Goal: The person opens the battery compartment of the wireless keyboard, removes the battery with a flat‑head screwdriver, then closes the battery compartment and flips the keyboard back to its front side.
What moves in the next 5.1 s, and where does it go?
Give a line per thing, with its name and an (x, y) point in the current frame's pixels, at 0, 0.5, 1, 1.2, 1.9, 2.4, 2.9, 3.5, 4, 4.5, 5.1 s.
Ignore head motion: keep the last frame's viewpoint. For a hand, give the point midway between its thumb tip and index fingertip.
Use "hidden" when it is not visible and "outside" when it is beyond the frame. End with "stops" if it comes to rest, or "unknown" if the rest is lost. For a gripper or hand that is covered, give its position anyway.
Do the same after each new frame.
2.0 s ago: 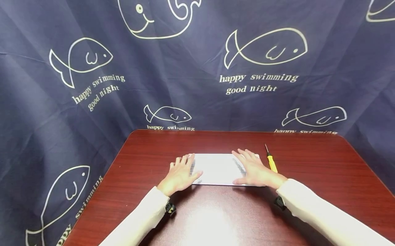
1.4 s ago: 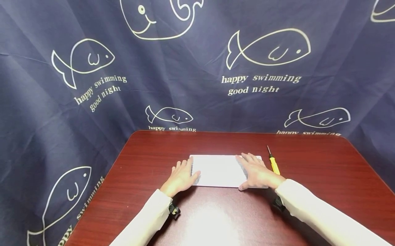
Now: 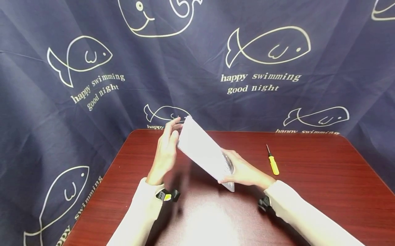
white wireless keyboard: (206, 152) (202, 149) (206, 150) (207, 150) (212, 150) (224, 149) (238, 153) (230, 162) (226, 171) stops
left hand: (183, 126) (191, 128) (203, 128) (201, 130) (211, 137) (221, 154) (221, 167) (206, 166) (204, 168) (203, 169) (201, 169)
right hand: (223, 166) (213, 167) (217, 159) (219, 150) (221, 131) (235, 129) (262, 140) (265, 159) (259, 174) (257, 175) (247, 160)

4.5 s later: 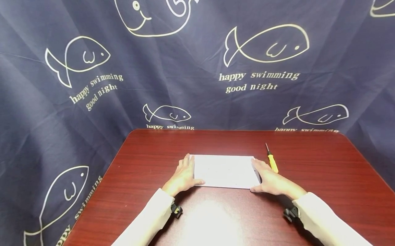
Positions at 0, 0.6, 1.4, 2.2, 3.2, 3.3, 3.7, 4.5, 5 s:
yellow-handled screwdriver: (272, 159) (272, 159) (272, 159) hidden (268, 158) (269, 158) (271, 155) (260, 143) (251, 144)
small white battery cover: hidden (241, 158) (241, 158) (241, 150) stops
right hand: (255, 174) (246, 159) (245, 158) (244, 150) (278, 163) (278, 166) (281, 161) (276, 135) (264, 140)

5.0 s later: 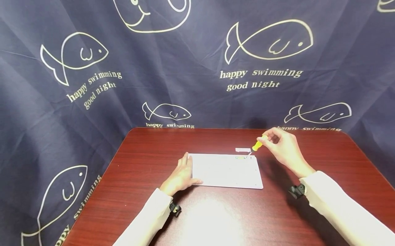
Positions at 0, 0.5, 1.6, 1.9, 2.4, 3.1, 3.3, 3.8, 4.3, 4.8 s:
yellow-handled screwdriver: (257, 146) (252, 145) (266, 149) (269, 147) (283, 148) (273, 162) stops
right hand: (266, 139) (259, 137) (281, 143) (284, 140) (298, 151) (281, 167) (281, 168) (280, 162) (257, 168) (257, 170)

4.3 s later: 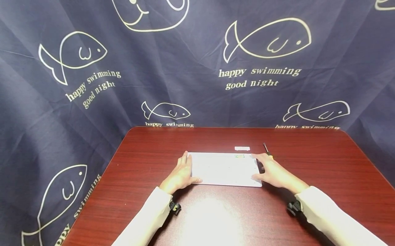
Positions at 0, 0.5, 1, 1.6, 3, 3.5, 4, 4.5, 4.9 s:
green and gold battery: (240, 156) (240, 156) (240, 156) (243, 156) (206, 141) (189, 147) stops

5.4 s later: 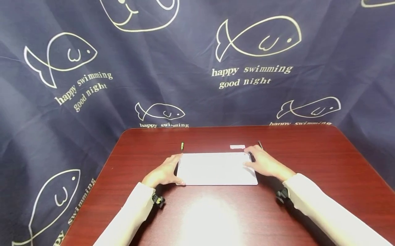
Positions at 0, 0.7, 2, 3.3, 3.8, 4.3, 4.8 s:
white wireless keyboard: (217, 169) (217, 169) (217, 169) (216, 169) (216, 169) (214, 166) (214, 160)
left hand: (188, 169) (187, 168) (187, 168) (188, 168) (190, 165) (188, 155) (186, 144)
right hand: (249, 157) (240, 147) (241, 154) (238, 169) (239, 169) (240, 167) (241, 165)

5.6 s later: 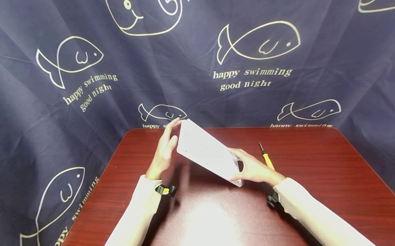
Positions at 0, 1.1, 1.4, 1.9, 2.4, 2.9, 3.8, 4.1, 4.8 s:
white wireless keyboard: (208, 152) (197, 148) (199, 148) (201, 148) (203, 148) (206, 148) (214, 148) (218, 148) (230, 149)
left hand: (181, 128) (183, 121) (187, 121) (192, 122) (196, 126) (203, 137) (214, 150) (217, 155) (219, 164)
right hand: (232, 164) (214, 165) (214, 162) (211, 158) (213, 150) (215, 144) (225, 128) (230, 127) (247, 136)

